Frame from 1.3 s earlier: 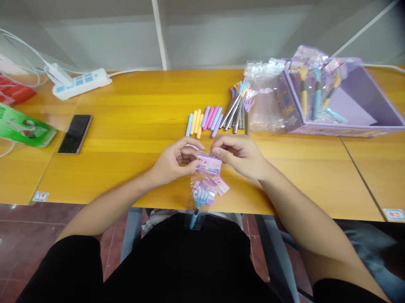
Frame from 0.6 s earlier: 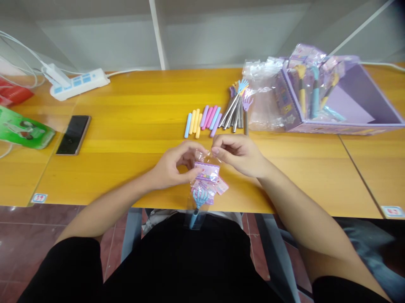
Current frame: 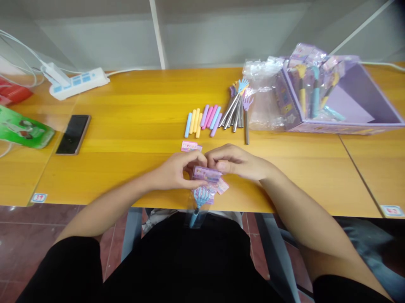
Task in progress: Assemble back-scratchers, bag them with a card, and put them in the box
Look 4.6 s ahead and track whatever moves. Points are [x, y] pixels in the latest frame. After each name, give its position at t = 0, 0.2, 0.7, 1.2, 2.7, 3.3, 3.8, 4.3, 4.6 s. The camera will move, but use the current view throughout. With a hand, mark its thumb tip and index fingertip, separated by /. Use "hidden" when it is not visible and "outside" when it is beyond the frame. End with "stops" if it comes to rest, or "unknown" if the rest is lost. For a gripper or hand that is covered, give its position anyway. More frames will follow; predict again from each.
bagged blue back-scratcher with purple card: [201, 196] [201, 196] [202, 197] [199, 183] [314, 69] [317, 86] stops
light blue handle grip: [188, 125] [188, 125] [188, 125] [188, 125] [188, 125] [183, 127] [174, 128] [184, 127] [191, 128]
telescopic metal rod with blue claw: [234, 104] [234, 104] [234, 104] [234, 104] [234, 104] [238, 102] [228, 103] [281, 98] [267, 117]
left hand: [207, 186]/[205, 173] [207, 184]/[203, 175] [208, 178]/[198, 177] [200, 182]/[199, 171] [187, 155]/[183, 152] [179, 137]/[180, 138] [170, 138]/[171, 128] [176, 134]/[179, 125] [179, 133]/[184, 133]
right hand: [212, 173]/[221, 174] [206, 177]/[221, 175] [206, 182]/[215, 186] [220, 204]/[211, 190] [275, 94]/[272, 95] [224, 116]/[226, 114] [229, 117]/[237, 104] [264, 93]/[258, 105] [245, 108]/[238, 119]

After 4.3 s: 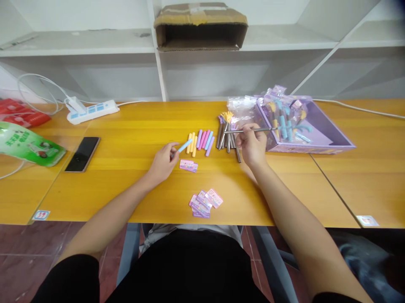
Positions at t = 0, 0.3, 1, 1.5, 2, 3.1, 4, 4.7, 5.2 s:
light blue handle grip: [184, 147] [189, 149] [195, 153] [196, 157] [198, 159] [201, 164] [201, 167] [202, 168] [187, 158]
telescopic metal rod with blue claw: [251, 130] [241, 144] [237, 147] [234, 151] [230, 152] [226, 151] [220, 157] [220, 157] [214, 148]
left hand: [177, 153]/[180, 146] [180, 153]/[184, 152] [185, 157]/[187, 156] [186, 159]/[188, 157] [188, 163]/[192, 161] [194, 169]/[197, 168] [194, 171]/[198, 175] [196, 172]/[200, 175] [184, 161]/[186, 165]
right hand: [244, 124]/[242, 131] [231, 134]/[227, 142] [225, 144]/[225, 148] [221, 150]/[225, 153] [215, 154]/[220, 157] [243, 130]/[224, 147] [232, 143]/[214, 161] [227, 148]/[212, 163] [214, 174]/[209, 166]

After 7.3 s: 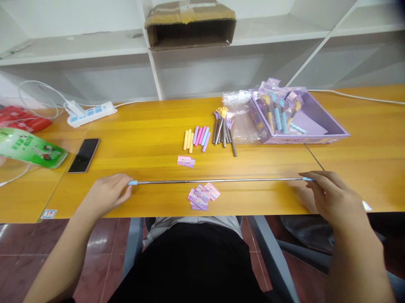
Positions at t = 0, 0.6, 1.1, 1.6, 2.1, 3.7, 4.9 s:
light blue handle grip: [131, 183] [148, 184] [180, 185] [182, 186] [160, 178] [135, 187] [187, 193]
telescopic metal rod with blue claw: [220, 180] [207, 180] [192, 186] [194, 187] [199, 178] [217, 181] [204, 194]
left hand: [129, 185]/[130, 186] [143, 184]/[143, 187] [175, 186]/[174, 188] [176, 185]/[176, 189] [154, 177]/[155, 181] [133, 186]/[133, 191] [181, 192]/[182, 196]
right hand: [307, 180]/[299, 176] [261, 180]/[258, 174] [210, 188]/[203, 186] [208, 188]/[203, 185] [242, 177]/[232, 173] [298, 181]/[299, 188] [222, 195]/[229, 202]

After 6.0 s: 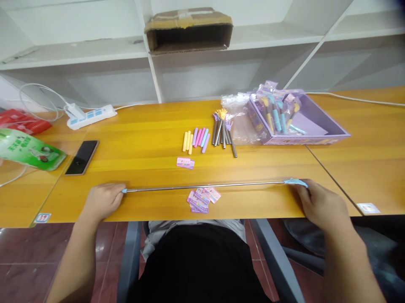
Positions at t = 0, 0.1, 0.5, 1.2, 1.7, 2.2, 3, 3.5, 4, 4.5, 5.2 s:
light blue handle grip: [123, 191] [125, 192] [126, 191] [164, 187] [176, 165] [173, 151] [178, 155] [178, 155] stops
telescopic metal rod with blue claw: [210, 185] [211, 186] [211, 185] [205, 179] [191, 152] [177, 135] [185, 139] [187, 139] [189, 141] stops
left hand: [120, 190]/[120, 197] [122, 190]/[123, 196] [124, 189]/[126, 194] [159, 187]/[159, 193] [177, 168]/[179, 173] [178, 154]/[169, 151] [181, 158]/[173, 155] [182, 159]/[174, 156] [183, 161]/[176, 157] stops
right hand: [301, 186]/[302, 190] [297, 186]/[296, 188] [295, 185]/[294, 187] [251, 178]/[253, 182] [224, 151]/[228, 152] [240, 135]/[251, 127] [242, 136]/[252, 131] [240, 136]/[246, 134] [246, 133]/[247, 133] [250, 134]/[253, 130] [241, 131]/[251, 125]

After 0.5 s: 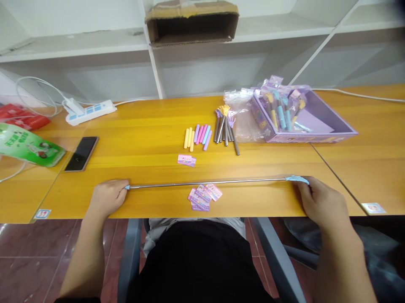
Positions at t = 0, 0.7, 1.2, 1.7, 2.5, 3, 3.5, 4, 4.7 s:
light blue handle grip: [127, 187] [164, 183] [177, 161] [174, 147] [179, 151] [180, 151] stops
telescopic metal rod with blue claw: [213, 182] [207, 176] [192, 149] [179, 130] [186, 134] [188, 134] [190, 137] stops
left hand: [124, 185]/[126, 190] [160, 183]/[159, 189] [178, 164]/[180, 169] [179, 150]/[170, 146] [182, 154]/[174, 151] [183, 155]/[175, 152] [184, 157]/[177, 153] stops
right hand: [299, 183]/[297, 185] [254, 175]/[256, 179] [227, 148]/[231, 148] [243, 131]/[255, 123] [245, 132]/[255, 127] [243, 132]/[249, 131] [249, 130]/[251, 130] [254, 130]/[257, 126] [244, 127]/[255, 121]

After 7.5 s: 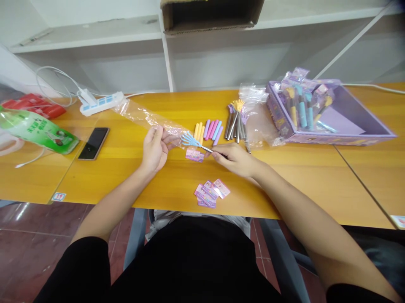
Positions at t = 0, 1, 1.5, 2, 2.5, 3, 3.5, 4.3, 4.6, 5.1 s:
light blue handle grip: hidden [201, 145] [193, 149] [184, 145] [193, 151] [193, 152] [195, 151] [193, 231] [197, 234] [197, 233]
telescopic metal rod with blue claw: [202, 147] [173, 133] [166, 130] [166, 124] [178, 127] [178, 126] [180, 125] [185, 198] [192, 205] [193, 202]
clear plastic bag: [151, 120] [142, 120] [166, 130] [174, 131] [178, 130] [176, 127] [179, 126] [189, 206] [196, 211] [198, 212]
pink label card: [221, 189] [221, 189] [221, 189] [221, 189] [221, 189] [221, 189] [221, 189] [221, 189] [222, 187] [230, 183]
left hand: [163, 122]/[163, 131] [167, 125]/[165, 129] [190, 143]/[187, 142] [189, 141]/[184, 142] [198, 154]/[193, 144] [201, 165]/[195, 147] [201, 163]/[197, 148] [184, 169]/[182, 169] [190, 166]/[188, 178] [187, 168]/[190, 182]
right hand: [210, 156]/[215, 164] [213, 153]/[206, 149] [201, 163]/[203, 149] [203, 171]/[202, 147] [205, 159]/[206, 159] [203, 157]/[204, 157] [202, 157]/[204, 158] [199, 247]/[202, 250] [219, 201]/[221, 198] [228, 185]/[236, 189]

